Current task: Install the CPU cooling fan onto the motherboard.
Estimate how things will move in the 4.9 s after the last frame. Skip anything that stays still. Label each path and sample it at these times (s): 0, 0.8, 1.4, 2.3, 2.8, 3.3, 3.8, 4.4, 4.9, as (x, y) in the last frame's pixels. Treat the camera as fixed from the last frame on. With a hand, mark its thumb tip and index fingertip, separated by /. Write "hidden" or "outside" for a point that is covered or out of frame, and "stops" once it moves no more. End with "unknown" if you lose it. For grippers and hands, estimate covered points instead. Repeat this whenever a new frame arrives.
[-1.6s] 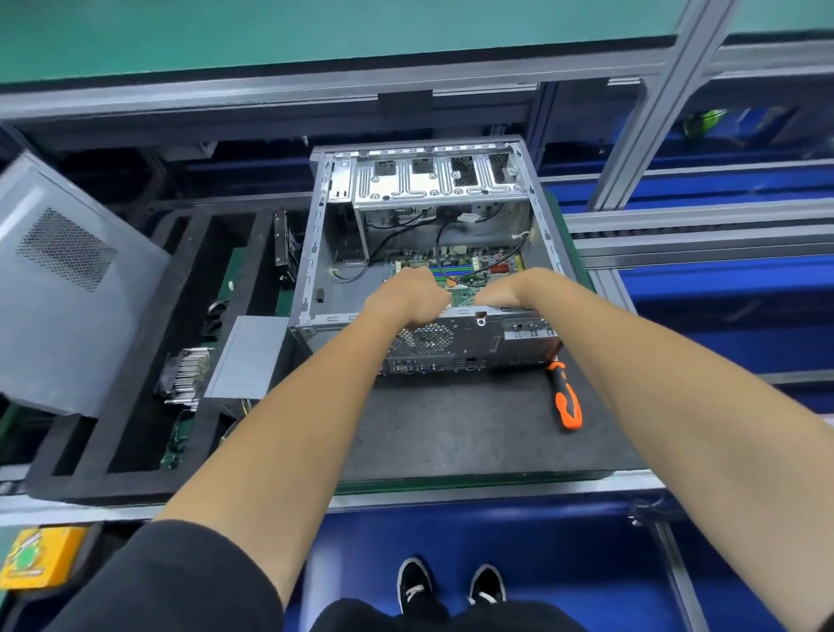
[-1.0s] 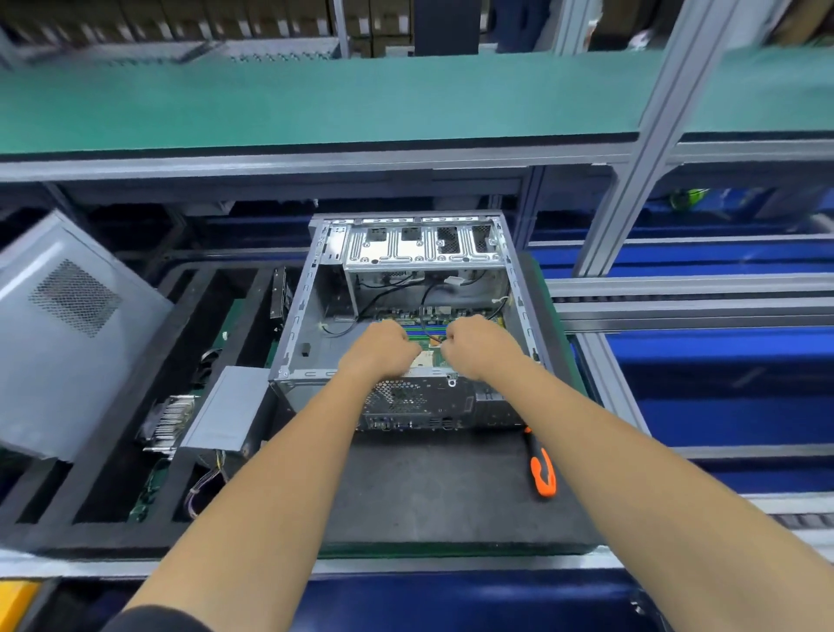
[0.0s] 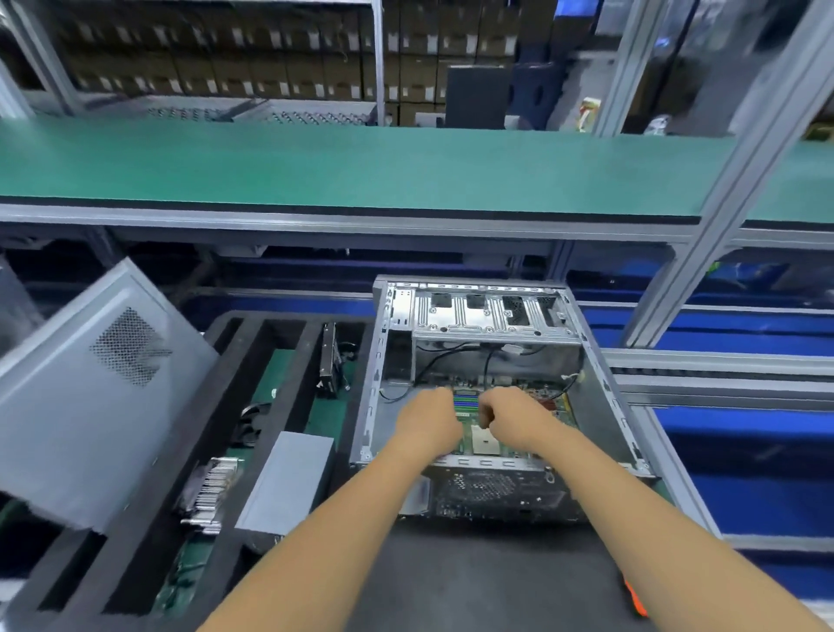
black cable with orange connector: (554, 395) (554, 395) (598, 344) (545, 346) (580, 355) (595, 347) (607, 373) (603, 390) (596, 395)
black cable with yellow connector: (486, 369) (486, 369) (492, 361) (494, 369) (520, 368) stops
left hand: (442, 416)/(446, 414) (468, 392)/(468, 400) (474, 387)/(492, 389) (493, 392)/(498, 372) (519, 414)/(524, 429) (531, 402)/(540, 408) (586, 449)/(590, 449) (593, 472)/(589, 467) (603, 481)/(597, 469)
right hand: (500, 417)/(489, 424) (535, 407)/(528, 387) (494, 391)/(505, 392) (512, 387)/(501, 387) (542, 330)/(533, 330) (554, 320)/(543, 323) (542, 317)/(533, 322) (530, 301)/(524, 291) (527, 314)/(516, 316)

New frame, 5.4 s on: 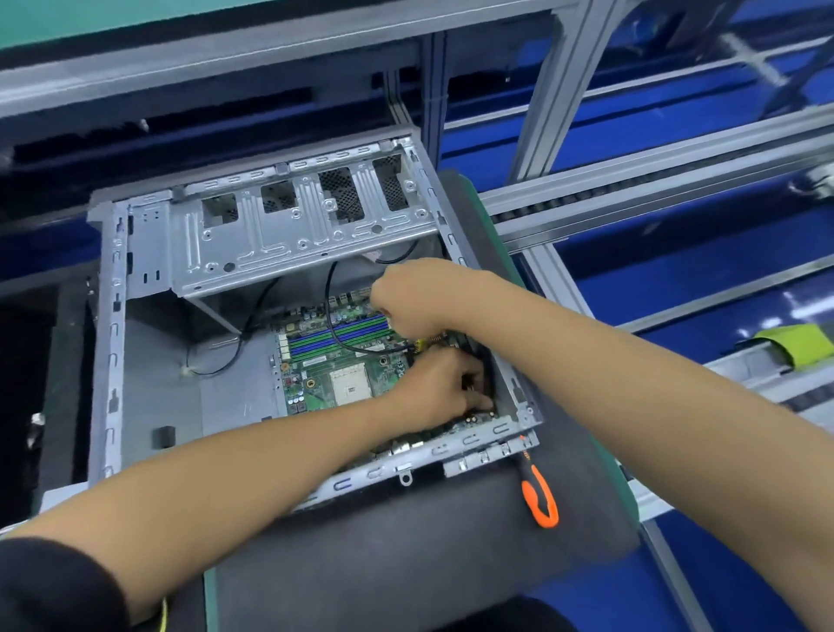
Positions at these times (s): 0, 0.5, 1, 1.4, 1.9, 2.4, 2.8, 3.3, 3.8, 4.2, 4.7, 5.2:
right hand: (407, 303)/(408, 311) (406, 298)/(401, 302) (418, 292)/(416, 297) (405, 286)/(405, 291) (406, 283)/(407, 291) stops

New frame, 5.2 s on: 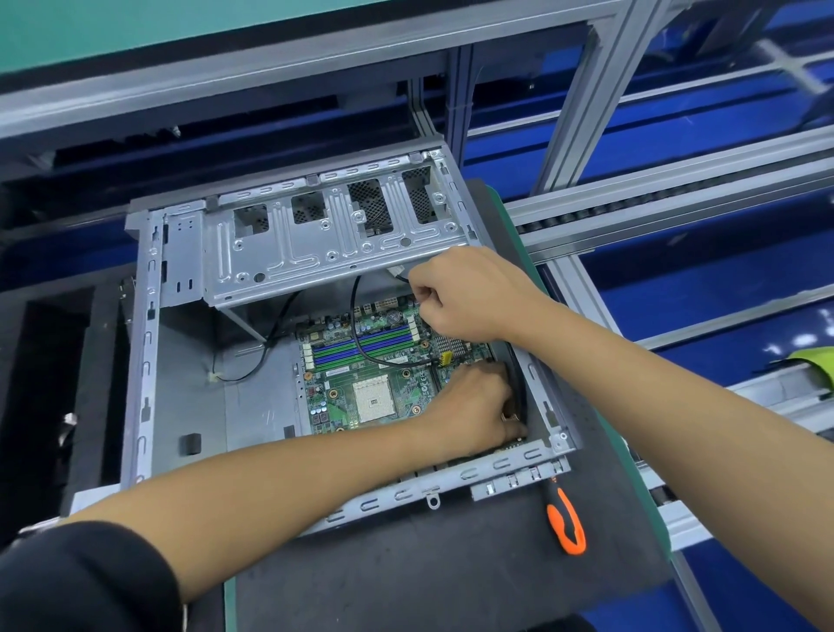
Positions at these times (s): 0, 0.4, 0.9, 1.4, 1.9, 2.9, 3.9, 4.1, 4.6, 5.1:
black cable with yellow connector: (365, 356) (365, 356) (365, 356) (365, 356) (365, 356) (365, 356) (365, 356) (355, 331) (350, 317) (368, 313)
left hand: (524, 423)/(500, 409) (524, 418)/(501, 401) (521, 418)/(498, 405) (519, 414)/(501, 403) (521, 419)/(502, 409) (521, 420)/(508, 403) (514, 423)/(500, 413) (457, 354)/(448, 324) (440, 318)/(441, 304) (459, 308)/(455, 301)
right hand: (434, 294)/(434, 303) (433, 293)/(434, 303) (433, 292)/(436, 301) (433, 292)/(435, 301) (432, 291)/(434, 300) (432, 293)/(434, 300) (433, 293)/(436, 301) (433, 285)/(427, 295) (443, 246)/(427, 255) (439, 249)/(424, 260)

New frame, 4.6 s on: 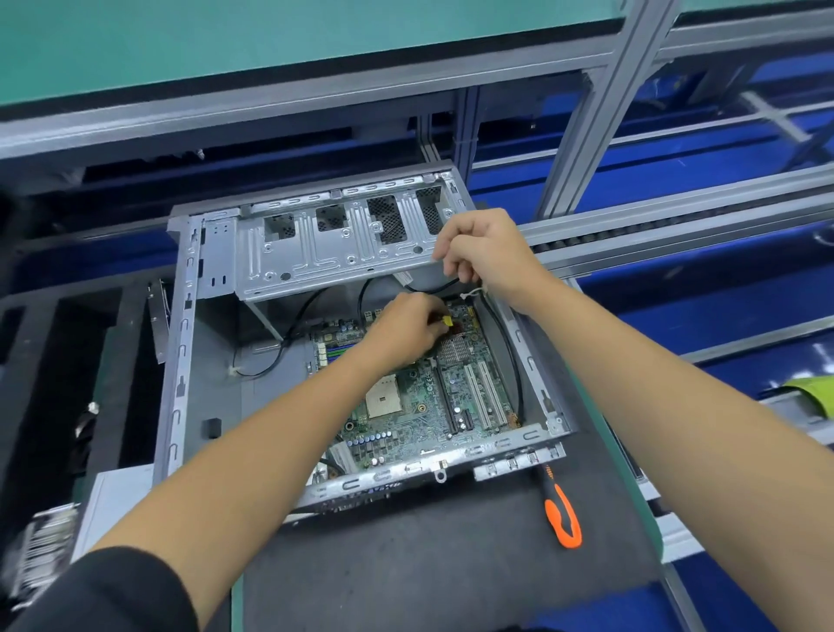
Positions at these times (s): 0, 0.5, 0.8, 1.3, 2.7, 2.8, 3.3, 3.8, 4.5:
black cable with yellow connector: (365, 317) (381, 315) (382, 318) (383, 315) (386, 314) (389, 313) (389, 312) (386, 313) (381, 316)
left hand: (447, 322)/(448, 310) (464, 315)/(460, 309) (471, 319)/(470, 311) (474, 323)/(463, 315) (469, 314)/(465, 309) (469, 320)/(466, 315) (470, 322)/(468, 315) (475, 317)/(474, 311) (467, 318)/(464, 316)

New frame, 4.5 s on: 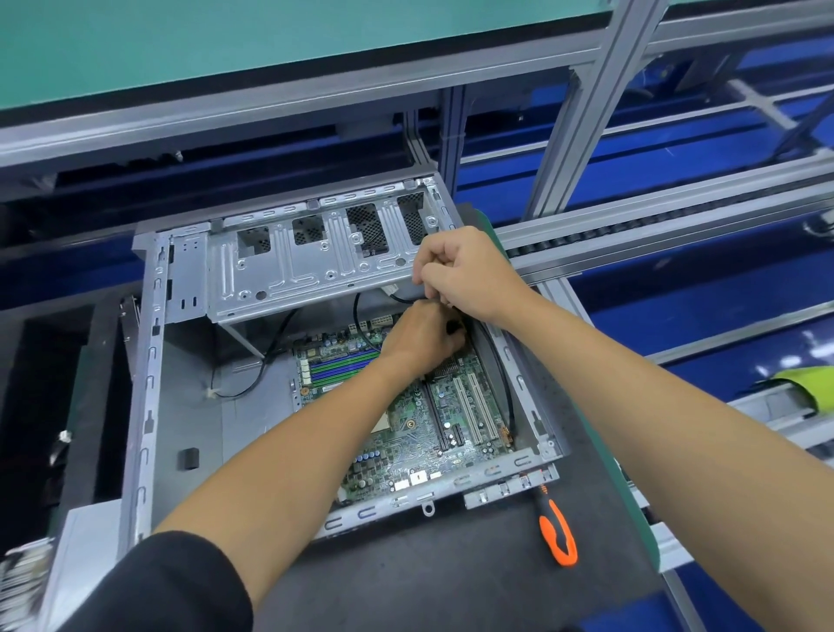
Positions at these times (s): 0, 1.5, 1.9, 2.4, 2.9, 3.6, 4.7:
black cable with yellow connector: (365, 335) (373, 335) (395, 337) (411, 308) (404, 312) (402, 321) (402, 321)
black cable with white tag: (270, 354) (270, 354) (270, 354) (270, 354) (270, 354) (249, 358) (312, 336)
left hand: (455, 330)/(453, 328) (464, 329)/(462, 322) (392, 307)/(396, 299) (384, 306)/(395, 309) (400, 310)/(399, 314) (295, 340)/(289, 327) (319, 362)/(329, 379)

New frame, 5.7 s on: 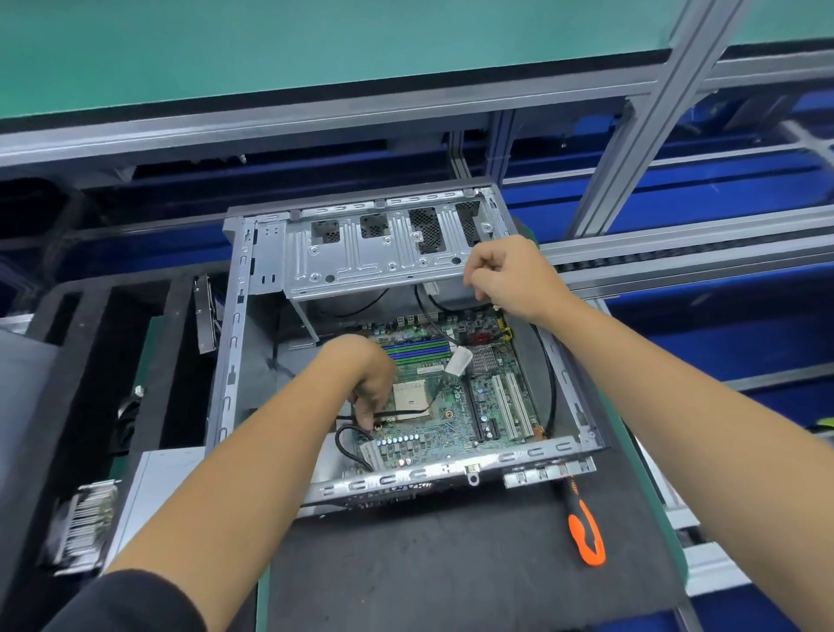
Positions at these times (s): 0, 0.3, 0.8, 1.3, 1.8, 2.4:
black cable with white tag: (412, 412) (420, 432) (421, 431) (417, 428) (420, 436) (416, 385)
left hand: (372, 425)/(367, 411) (450, 369)/(435, 369) (425, 374)/(436, 368) (403, 359)/(417, 362) (412, 365)/(426, 363) (466, 323)/(471, 320)

